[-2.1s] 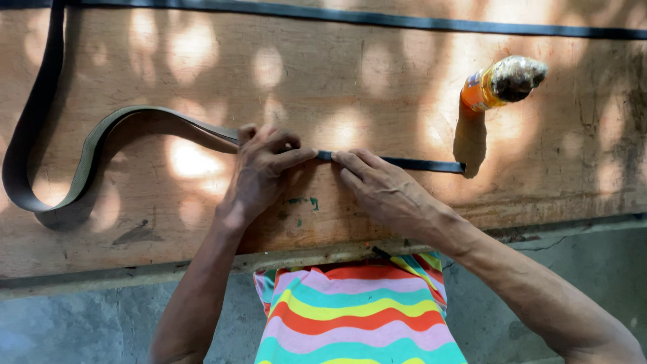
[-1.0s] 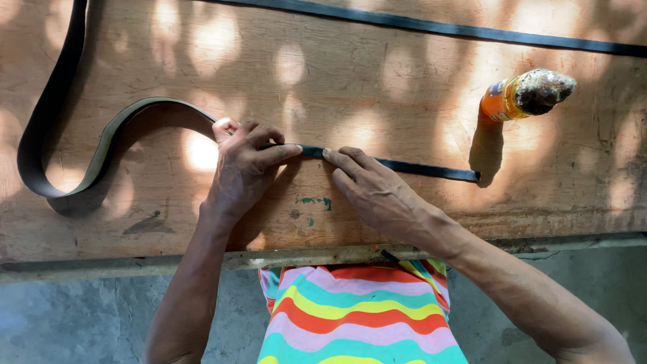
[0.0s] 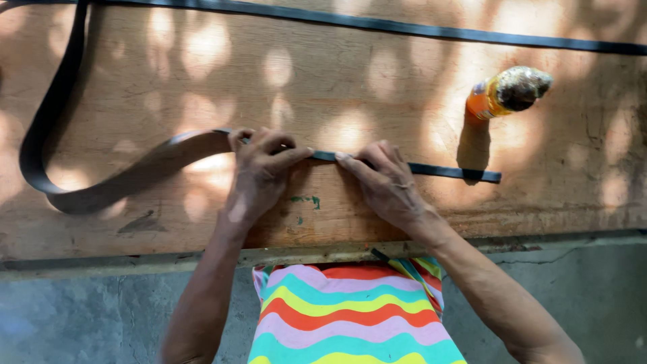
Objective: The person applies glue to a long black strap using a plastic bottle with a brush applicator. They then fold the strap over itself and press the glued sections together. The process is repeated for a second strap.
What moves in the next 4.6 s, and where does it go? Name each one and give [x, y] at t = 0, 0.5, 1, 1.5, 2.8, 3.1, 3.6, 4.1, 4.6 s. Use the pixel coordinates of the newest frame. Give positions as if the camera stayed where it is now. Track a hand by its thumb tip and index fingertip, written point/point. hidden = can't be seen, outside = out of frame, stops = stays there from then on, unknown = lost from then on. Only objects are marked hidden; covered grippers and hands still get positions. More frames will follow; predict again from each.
long black strap: [197, 140] [269, 142] [274, 136] [272, 140] [252, 139] [238, 138] [232, 141] [231, 138] [209, 139]
left hand: [299, 158]/[312, 155] [372, 177]/[383, 170] [364, 172]/[377, 168] [361, 174]/[376, 169] [333, 177]/[353, 168] [323, 175]/[335, 163] [309, 170]/[325, 166] [310, 168]/[326, 162] [292, 162]/[303, 156]
right hand: [354, 172]/[338, 157] [418, 187]/[405, 166] [415, 186]/[404, 166] [409, 197]/[388, 168] [393, 199]/[369, 167] [385, 197]/[367, 175] [386, 200]/[364, 175] [363, 195]/[347, 167] [366, 195]/[343, 169]

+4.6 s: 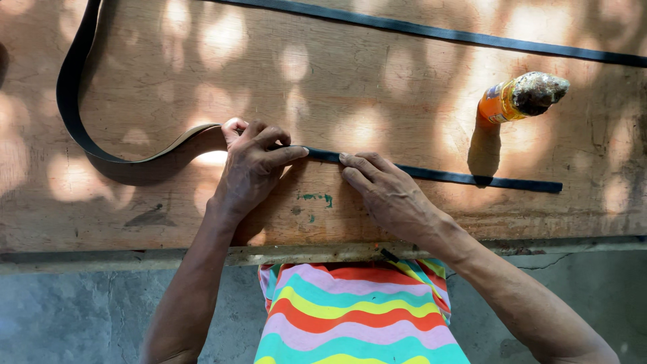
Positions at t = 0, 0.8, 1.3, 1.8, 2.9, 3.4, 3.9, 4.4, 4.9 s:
long black strap: [212, 131] [213, 143] [277, 147] [310, 142] [382, 174] [379, 173] [362, 164] [356, 170] [349, 167]
left hand: [294, 159]/[306, 153] [292, 167]/[305, 159] [357, 181]/[372, 174] [383, 187]/[391, 181] [355, 181]/[373, 175] [336, 181]/[363, 174] [343, 179]/[361, 171] [329, 182]/[339, 169] [329, 182]/[340, 170]
right hand: [367, 194]/[346, 168] [350, 185]/[322, 156] [418, 193]/[397, 170] [434, 195]/[422, 179] [412, 207]/[397, 188] [415, 205]/[401, 190] [397, 206]/[380, 174] [393, 203]/[376, 182] [385, 205]/[363, 167]

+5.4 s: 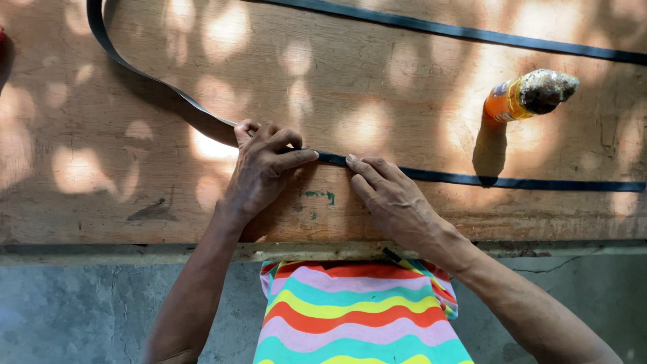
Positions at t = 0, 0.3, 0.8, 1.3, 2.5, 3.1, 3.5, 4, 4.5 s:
long black strap: [332, 159] [331, 158] [319, 153] [310, 152] [301, 148] [404, 167] [406, 168] [403, 165] [380, 162]
left hand: [302, 163]/[315, 157] [301, 162]/[314, 158] [297, 160]/[309, 154] [292, 156]/[295, 152] [279, 156]/[278, 152] [377, 175]/[386, 168] [386, 176]/[395, 170] [378, 172]/[394, 171] [356, 168]/[370, 165]
right hand: [368, 193]/[356, 174] [370, 194]/[353, 172] [349, 187]/[334, 161] [345, 186]/[326, 159] [317, 170]/[287, 143] [428, 177]/[415, 159] [432, 182]/[424, 158] [424, 186]/[416, 161] [415, 199]/[400, 178]

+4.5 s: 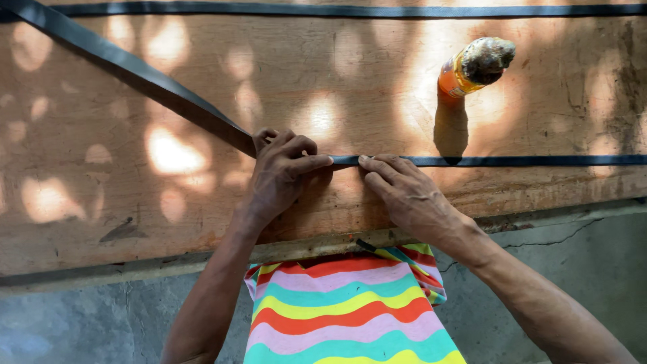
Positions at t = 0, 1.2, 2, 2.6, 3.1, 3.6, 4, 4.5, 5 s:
long black strap: [346, 160] [321, 159] [320, 161] [296, 155] [297, 157] [282, 156] [274, 155] [265, 155] [255, 153]
left hand: [323, 169]/[335, 164] [296, 169]/[304, 160] [290, 169]/[300, 163] [277, 166]/[284, 157] [269, 166]/[281, 159] [259, 161]/[269, 157] [258, 162]/[256, 160] [257, 161]/[255, 160] [241, 158]/[238, 154]
right hand: [386, 193]/[368, 173] [362, 192]/[344, 170] [363, 191]/[337, 168] [336, 191]/[322, 174] [339, 189]/[313, 166] [321, 190]/[305, 169] [323, 188]/[299, 169] [303, 183]/[276, 153] [303, 183]/[279, 167]

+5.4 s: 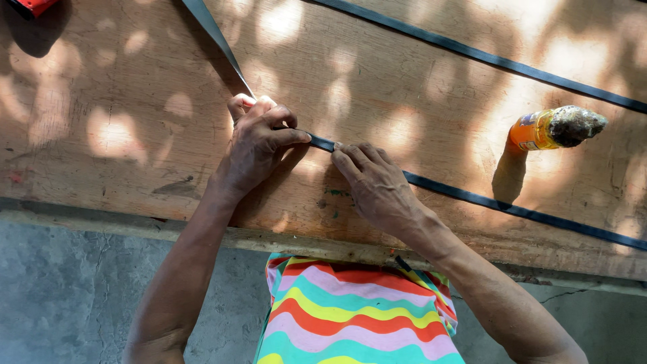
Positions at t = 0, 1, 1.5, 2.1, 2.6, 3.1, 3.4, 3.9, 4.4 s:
long black strap: [322, 144] [396, 169] [385, 166] [418, 178] [414, 178] [399, 170] [399, 171] [385, 167] [377, 165]
left hand: [310, 147]/[309, 143] [294, 140]/[292, 137] [363, 172]/[372, 165] [402, 185]/[410, 179] [389, 182]/[407, 180] [370, 174]/[384, 169] [364, 175]/[382, 170] [360, 171]/[374, 164] [344, 167]/[359, 161]
right hand: [356, 182]/[336, 151] [331, 166]/[310, 137] [412, 180]/[399, 167] [447, 195]/[436, 180] [434, 202]/[422, 179] [427, 207]/[416, 186] [426, 207]/[415, 183] [406, 202]/[397, 176] [410, 205]/[395, 180]

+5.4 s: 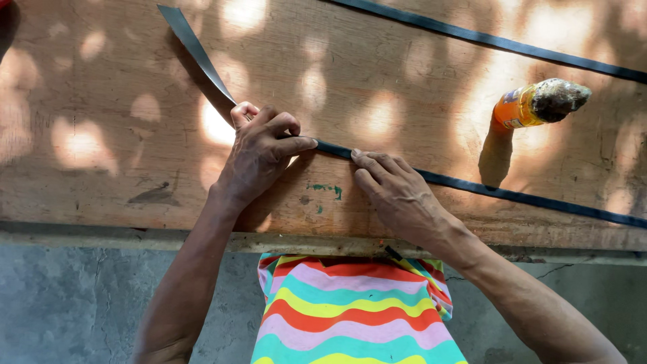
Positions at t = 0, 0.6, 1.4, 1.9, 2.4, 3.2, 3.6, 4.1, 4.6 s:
long black strap: [335, 150] [328, 150] [406, 170] [397, 170] [394, 172] [383, 168] stops
left hand: [303, 146]/[314, 146] [304, 149]/[314, 150] [288, 149]/[288, 144] [293, 147]/[294, 143] [275, 146]/[274, 141] [247, 135]/[248, 134] [244, 134]/[246, 135] [242, 133]/[245, 130] [235, 137]/[246, 131]
right hand: [379, 194]/[360, 172] [368, 186]/[347, 150] [347, 181]/[332, 163] [335, 176]/[312, 143] [327, 176]/[308, 157] [310, 170]/[288, 143] stops

